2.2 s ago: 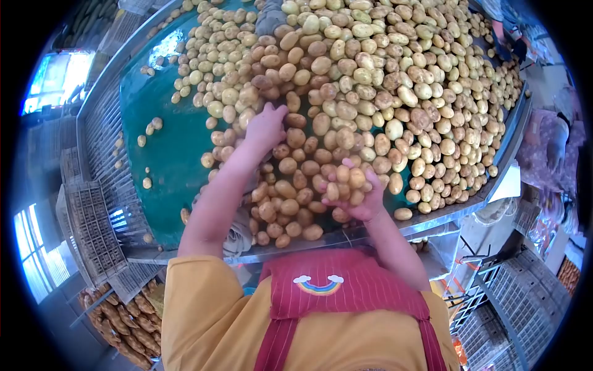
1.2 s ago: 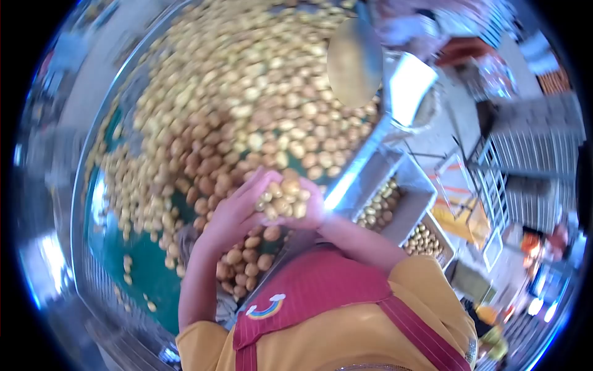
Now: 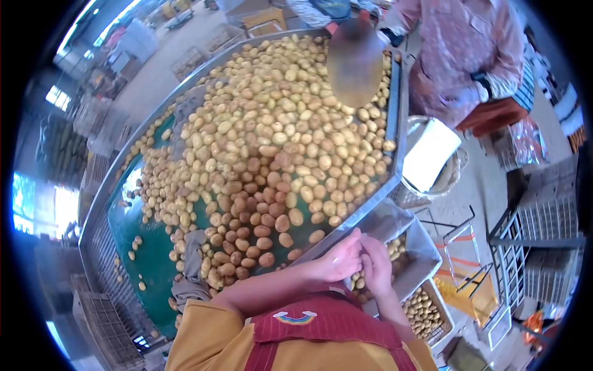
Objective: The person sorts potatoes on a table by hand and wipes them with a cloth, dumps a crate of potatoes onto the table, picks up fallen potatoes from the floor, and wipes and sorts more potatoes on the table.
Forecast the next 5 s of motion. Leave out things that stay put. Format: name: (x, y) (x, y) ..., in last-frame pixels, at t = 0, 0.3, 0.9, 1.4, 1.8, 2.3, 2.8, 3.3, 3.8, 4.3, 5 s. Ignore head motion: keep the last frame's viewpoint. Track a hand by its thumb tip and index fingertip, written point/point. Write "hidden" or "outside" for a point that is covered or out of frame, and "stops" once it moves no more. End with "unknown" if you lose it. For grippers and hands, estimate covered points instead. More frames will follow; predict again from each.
grey-brown cloth: (192, 274) (192, 274) (192, 274) (190, 278) (165, 251) (245, 223) (248, 215) (243, 212) (246, 212) (204, 215) (233, 216)
left hand: (359, 231)/(377, 238) (257, 255)/(253, 235) (204, 321)/(184, 297) (190, 299)/(184, 288) (160, 248)/(161, 237) (255, 232)/(253, 213) (260, 231)/(260, 213) (255, 226)/(258, 210) (258, 232)/(255, 204) (252, 191)/(235, 149) (227, 236)/(230, 219)
right hand: (363, 255)/(362, 241) (416, 281)/(418, 272) (341, 217)/(388, 220) (301, 221)/(356, 240) (318, 160)/(325, 98) (264, 195)/(265, 164) (278, 141)/(270, 132) (253, 121)/(247, 115) (247, 123)/(249, 105) (272, 156)/(281, 149) (261, 240)/(255, 214)

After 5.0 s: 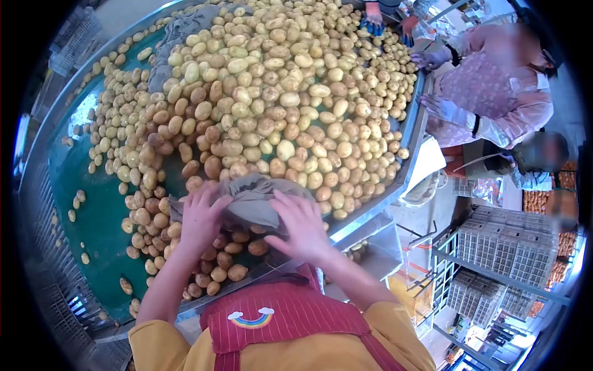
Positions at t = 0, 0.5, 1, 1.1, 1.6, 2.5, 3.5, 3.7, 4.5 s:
grey-brown cloth: (248, 202) (267, 187) (253, 178) (239, 181) (221, 137) (295, 189) (267, 11) (195, 19) (245, 64)
left hand: (217, 216)/(227, 197) (265, 232)/(258, 178) (215, 183)/(221, 166) (196, 173)/(202, 159) (124, 180)/(127, 156) (261, 190)/(253, 168) unknown
right hand: (274, 233)/(276, 202) (305, 218)/(305, 187) (317, 205)/(316, 178) (319, 198)/(313, 178) (374, 129)/(359, 130) (338, 239)/(339, 209) (487, 29)/(479, 12) (439, 79)/(446, 73) (265, 83)/(268, 59)

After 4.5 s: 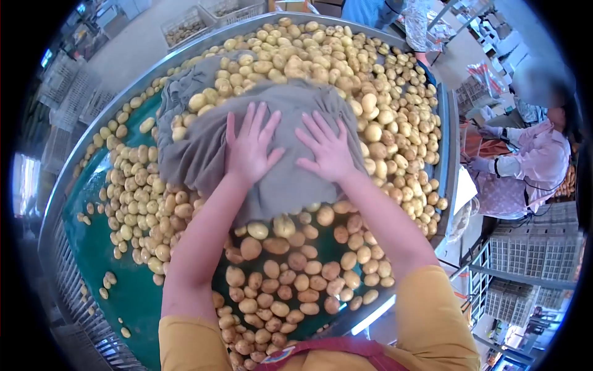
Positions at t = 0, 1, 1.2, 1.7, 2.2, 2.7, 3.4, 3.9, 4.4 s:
grey-brown cloth: (273, 148) (286, 212) (290, 219) (295, 227) (308, 248) (320, 332) (267, 360) (225, 358) (229, 356)
yellow potato: hidden hidden (335, 93) (401, 239) (425, 358) hidden hidden hidden hidden
left hand: (279, 151)/(274, 112) (284, 288)/(282, 254) (279, 292)/(280, 266) (270, 288)/(274, 255) (268, 305)/(287, 282) (309, 325)/(319, 301) outside (187, 344)/(175, 328) (268, 245)/(270, 241)
right hand: (297, 161)/(295, 131) (337, 168)/(336, 152) (333, 98)/(335, 83) (407, 225)/(399, 227) (421, 361)/(433, 355) (338, 305)/(375, 281) (308, 282)/(307, 273) (296, 264)/(286, 253) (292, 261)/(277, 244)

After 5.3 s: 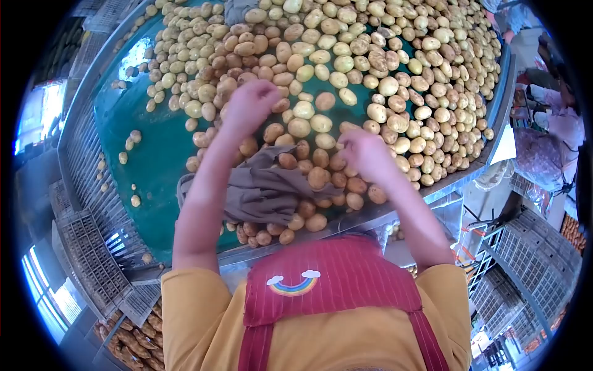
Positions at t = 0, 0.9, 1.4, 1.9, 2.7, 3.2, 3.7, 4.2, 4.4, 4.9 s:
handful of small potatoes: hidden (361, 151) (374, 157) (379, 174) (364, 169) (372, 165) (387, 175) (472, 230) (478, 254) hidden
left hand: (279, 94)/(275, 97) (352, 138)/(351, 125) (293, 99)/(306, 87) (286, 124)/(291, 115) (371, 187)/(363, 140) (269, 118)/(266, 102) (250, 86)/(253, 74) (248, 94)/(246, 78) (230, 85)/(227, 70) (429, 209)/(430, 190)
right hand: (345, 152)/(347, 147) (378, 139)/(361, 121) (397, 144)/(382, 130) (399, 161)/(385, 152) (376, 154)/(357, 134) (400, 157)/(387, 142) (416, 170)/(404, 157) (481, 241)/(486, 230) (482, 264)/(487, 253) (440, 216)/(431, 206)

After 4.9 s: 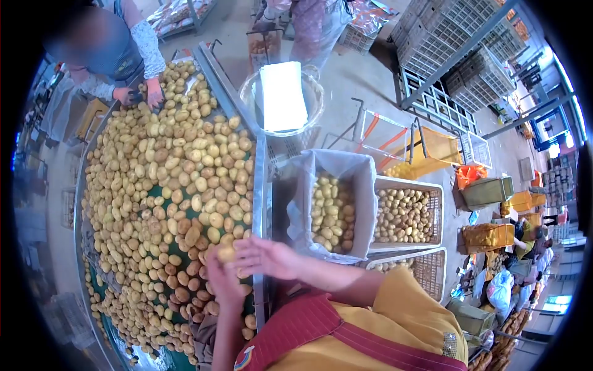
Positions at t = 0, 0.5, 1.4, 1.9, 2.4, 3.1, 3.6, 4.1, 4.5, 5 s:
small yellow potato: (226, 253) (378, 155) hidden hidden hidden hidden hidden hidden hidden hidden
left hand: (229, 257)/(221, 246) (230, 267)/(218, 251) (230, 354)/(204, 341) (226, 346)/(205, 339) (215, 347)/(207, 339) (220, 356)/(206, 347) (216, 351)/(203, 344) (214, 350)/(201, 343) (213, 350)/(198, 343) (210, 350)/(196, 343)
right hand: (251, 238)/(237, 247) (391, 159)/(382, 156) (334, 221)/(329, 201) (154, 225)/(142, 218) (138, 212)/(130, 213) (146, 233)/(135, 232) (138, 228)/(136, 220) (151, 231)/(150, 224) (165, 217)/(164, 216) (134, 287)/(130, 282)

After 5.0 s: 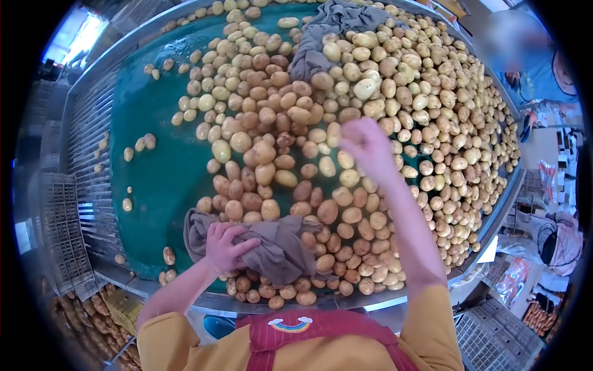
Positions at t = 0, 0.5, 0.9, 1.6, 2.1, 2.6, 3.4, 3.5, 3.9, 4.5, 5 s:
grey-brown cloth: (259, 246) (259, 246) (259, 246) (259, 246) (259, 246) (259, 246) (259, 246) (259, 246) (259, 246) (260, 241) (248, 248)
handful of small potatoes: hidden hidden (343, 185) hidden hidden (343, 242) (407, 338) (417, 348) hidden hidden hidden
left hand: (253, 260)/(258, 241) (264, 187)/(268, 166) (281, 149)/(280, 132) (290, 147)/(305, 140) (296, 153)/(305, 152) (335, 248)/(335, 221) (392, 311)/(406, 296) (386, 301)/(391, 296) (396, 321)/(394, 322) (270, 274)/(277, 248) (220, 278)/(223, 267)
right hand: (340, 141)/(345, 131) (321, 164)/(318, 150) (340, 180)/(338, 165) (330, 135)/(327, 127) (299, 186)/(300, 181) (359, 226)/(345, 213) (417, 339)/(423, 332) (421, 354)/(429, 346) (431, 346)/(434, 339) (387, 349)/(408, 348) (256, 306)/(265, 272)

